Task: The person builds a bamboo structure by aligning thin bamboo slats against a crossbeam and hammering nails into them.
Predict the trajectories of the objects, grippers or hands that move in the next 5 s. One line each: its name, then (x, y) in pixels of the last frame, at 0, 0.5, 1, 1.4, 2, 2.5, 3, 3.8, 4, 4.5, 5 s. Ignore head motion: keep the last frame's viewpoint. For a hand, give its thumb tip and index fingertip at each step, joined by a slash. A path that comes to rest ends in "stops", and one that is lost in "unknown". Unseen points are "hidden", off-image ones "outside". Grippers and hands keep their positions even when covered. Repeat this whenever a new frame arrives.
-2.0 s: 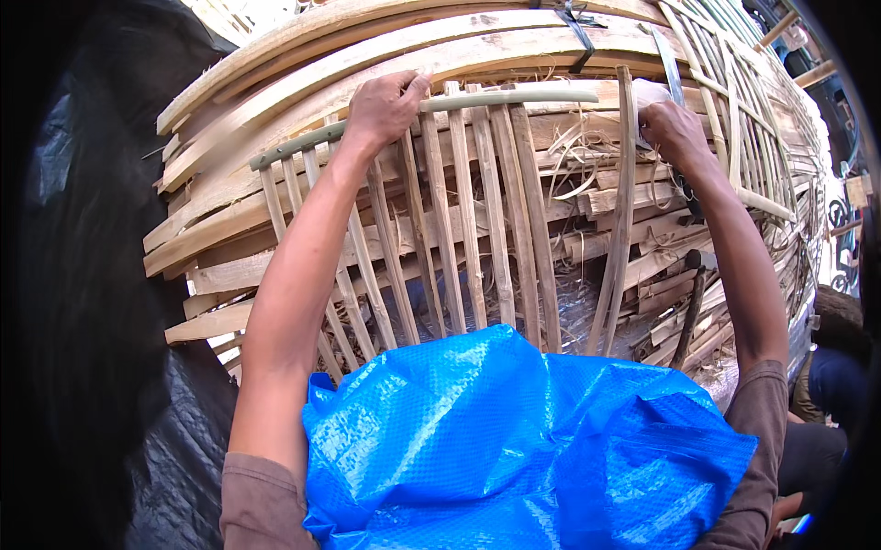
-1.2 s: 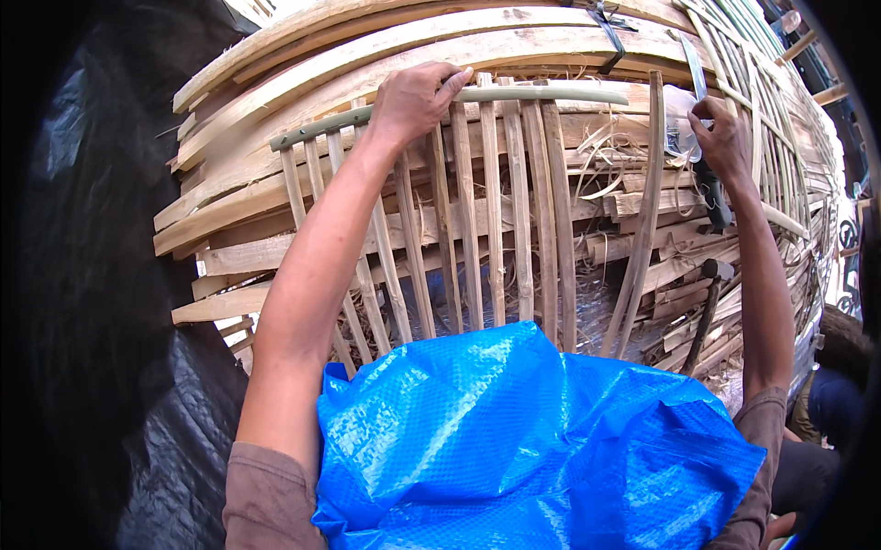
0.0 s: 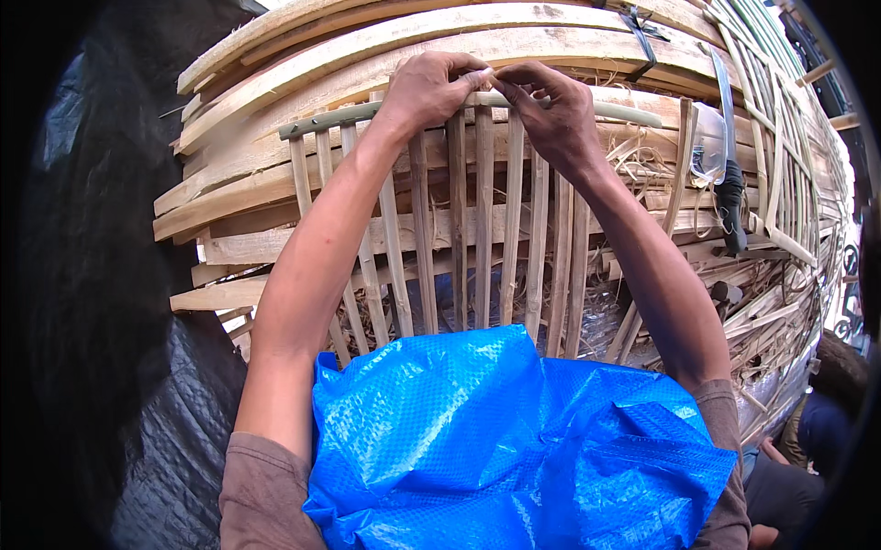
left hand: (485, 75)/(479, 71) (471, 71)/(483, 64) (465, 73)/(479, 69) (468, 72)/(484, 73) (468, 83)/(485, 75) (471, 82)/(486, 74) (469, 91)/(482, 75) (462, 118)/(463, 83) (396, 109)/(386, 88) (347, 105)/(329, 108) (336, 82)/(318, 92)
right hand: (499, 85)/(497, 74) (499, 91)/(496, 80) (498, 94)/(494, 80) (502, 95)/(498, 81) (501, 98)/(497, 84) (498, 96)/(492, 85) (497, 95)/(494, 85) (519, 86)/(518, 73) (534, 79)/(530, 65) (527, 74)/(523, 61) (520, 53)/(517, 42)

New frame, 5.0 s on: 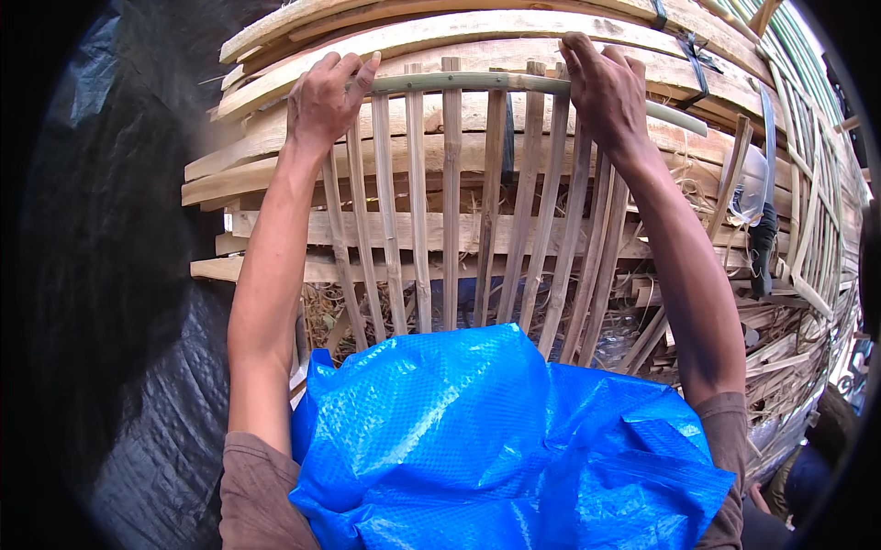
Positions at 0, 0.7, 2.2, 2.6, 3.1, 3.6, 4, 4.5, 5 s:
left hand: (379, 63)/(359, 71) (386, 68)/(371, 76) (530, 85)/(530, 62) (529, 86)/(532, 64) (529, 87)/(533, 61) (528, 88)/(532, 64) (522, 67)/(527, 58) (529, 81)/(529, 66) (536, 94)/(532, 65)

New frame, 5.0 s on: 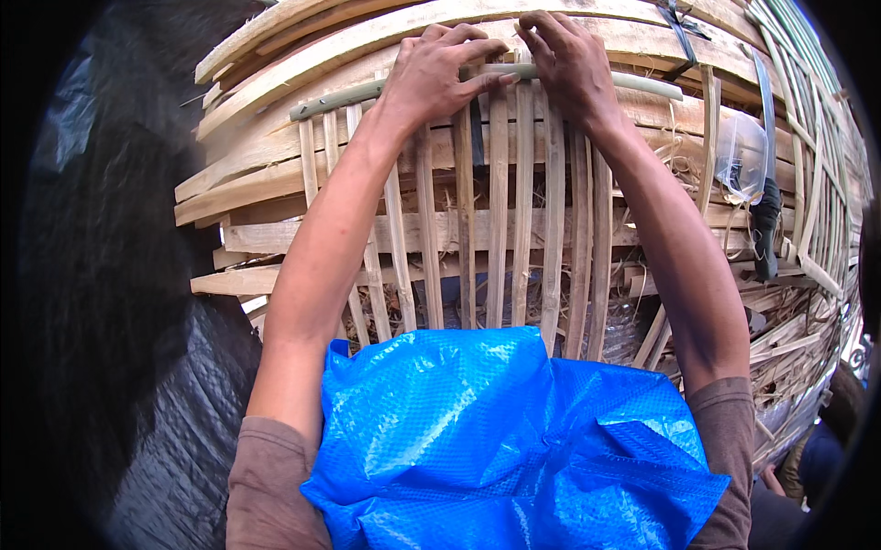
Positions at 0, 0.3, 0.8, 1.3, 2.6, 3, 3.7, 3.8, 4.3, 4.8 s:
left hand: (505, 77)/(499, 46) (506, 83)/(498, 47) (507, 81)/(493, 45) (495, 99)/(490, 48) (480, 56)/(491, 41) (488, 64)/(494, 36) (485, 65)/(489, 36) (486, 63)/(489, 34) (491, 61)/(489, 49) (491, 58)/(491, 45)
right hand: (523, 31)/(524, 18) (529, 30)/(530, 25) (530, 29)/(532, 26) (527, 36)/(524, 25) (507, 49)/(507, 41) (498, 51)/(496, 44) (488, 57)/(489, 49) (486, 55)/(489, 48) (740, 286)/(750, 272) (699, 380)/(717, 375)

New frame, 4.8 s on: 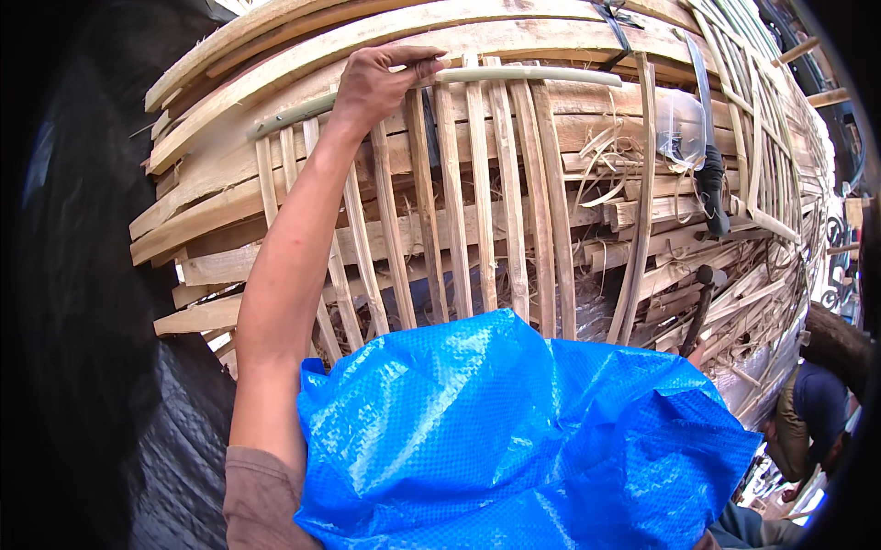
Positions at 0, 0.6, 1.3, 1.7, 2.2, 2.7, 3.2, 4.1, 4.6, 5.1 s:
hammer with dark wooden handle: (699, 313) (720, 306) (530, 89) (521, 84) (518, 77) (536, 57) (507, 89) (517, 76) (554, 118) (611, 176)
left hand: (441, 68)/(440, 57) (446, 73)/(441, 64) (450, 73)/(441, 65) (451, 74)/(440, 64) (448, 74)/(438, 66) (451, 74)/(441, 65) (454, 76)/(442, 67) (415, 62)/(423, 47) (418, 69)/(422, 61) (413, 75)/(409, 70)
right hand: (675, 348)/(691, 340) (704, 326)/(706, 330) (532, 112)/(539, 127) (523, 106)/(533, 117) (517, 104)/(527, 110) (521, 78)/(530, 87) (515, 115)/(529, 118) (529, 95)/(543, 101) (557, 145)/(563, 146) (603, 207)/(616, 186)

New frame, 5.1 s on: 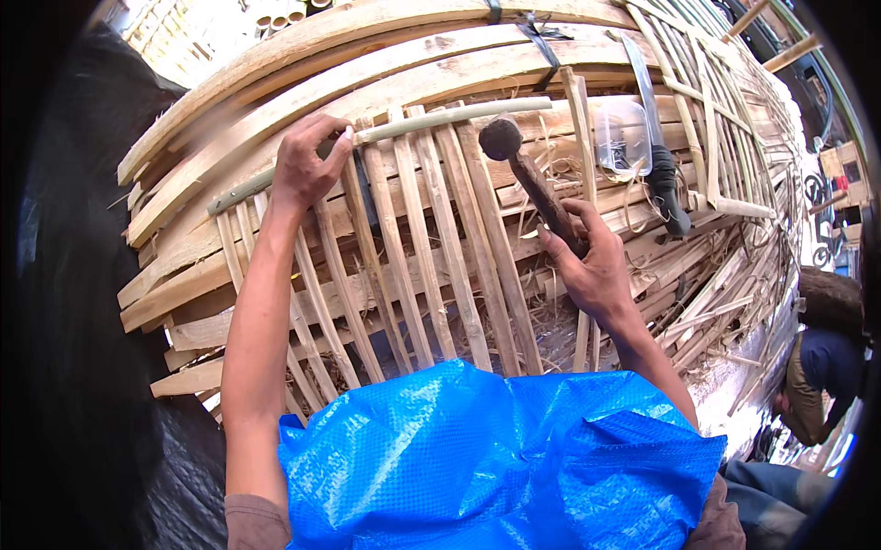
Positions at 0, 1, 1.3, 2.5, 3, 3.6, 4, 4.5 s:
hammer with dark wooden handle: (545, 203) (651, 303) stops
small metal nail: hidden hidden hidden hidden hidden hidden (626, 122) (377, 99)
left hand: (349, 133)/(347, 129) (354, 132)/(346, 127) (353, 132)/(346, 128) (355, 130)/(347, 126) (354, 130)/(346, 125) (353, 130)/(346, 126) (352, 130)/(346, 125) (337, 122)/(344, 102)
right hand: (549, 234)/(561, 209) (626, 150)/(624, 139) (642, 150)/(623, 148) (644, 117)/(643, 109) (619, 148)/(614, 138) (631, 137)/(631, 126) (629, 126)/(631, 115) (373, 91)/(375, 87)

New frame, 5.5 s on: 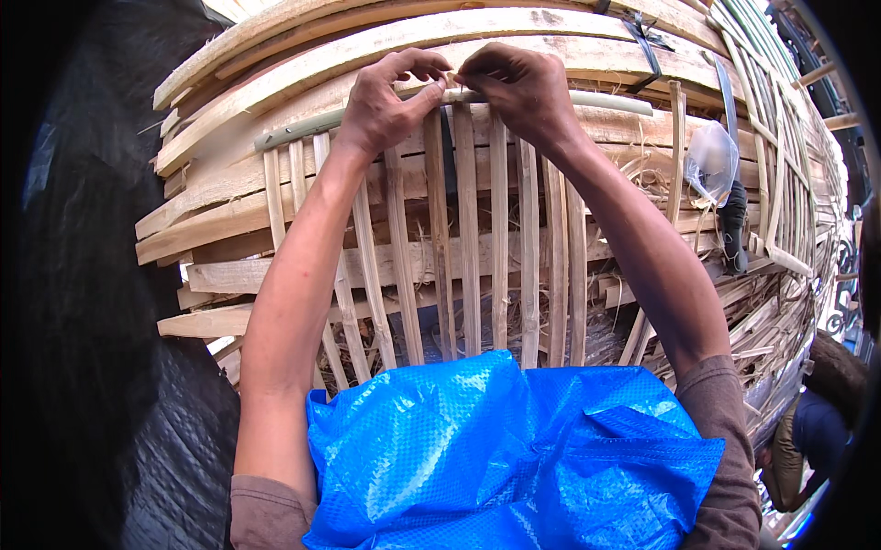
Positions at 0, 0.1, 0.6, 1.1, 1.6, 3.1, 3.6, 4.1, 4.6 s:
hammer with dark wooden handle: (695, 334) (695, 334) (695, 334) (695, 334) (695, 334) (543, 118) (537, 125) (546, 116) (555, 97)
left hand: (444, 86)/(448, 67) (444, 86)/(448, 67) (450, 95)/(452, 63) (461, 90)/(458, 57) (458, 84)/(454, 71) (471, 93)/(460, 78) (471, 93)/(460, 78) (474, 92)/(461, 77) (466, 94)/(457, 80)
right hand: (462, 76)/(463, 71) (462, 76)/(462, 71) (463, 80)/(459, 73) (462, 79)/(460, 75) (716, 252)/(723, 241) (534, 139)/(549, 141) (531, 142)/(545, 136) (540, 138)/(554, 133) (541, 119)/(556, 118)

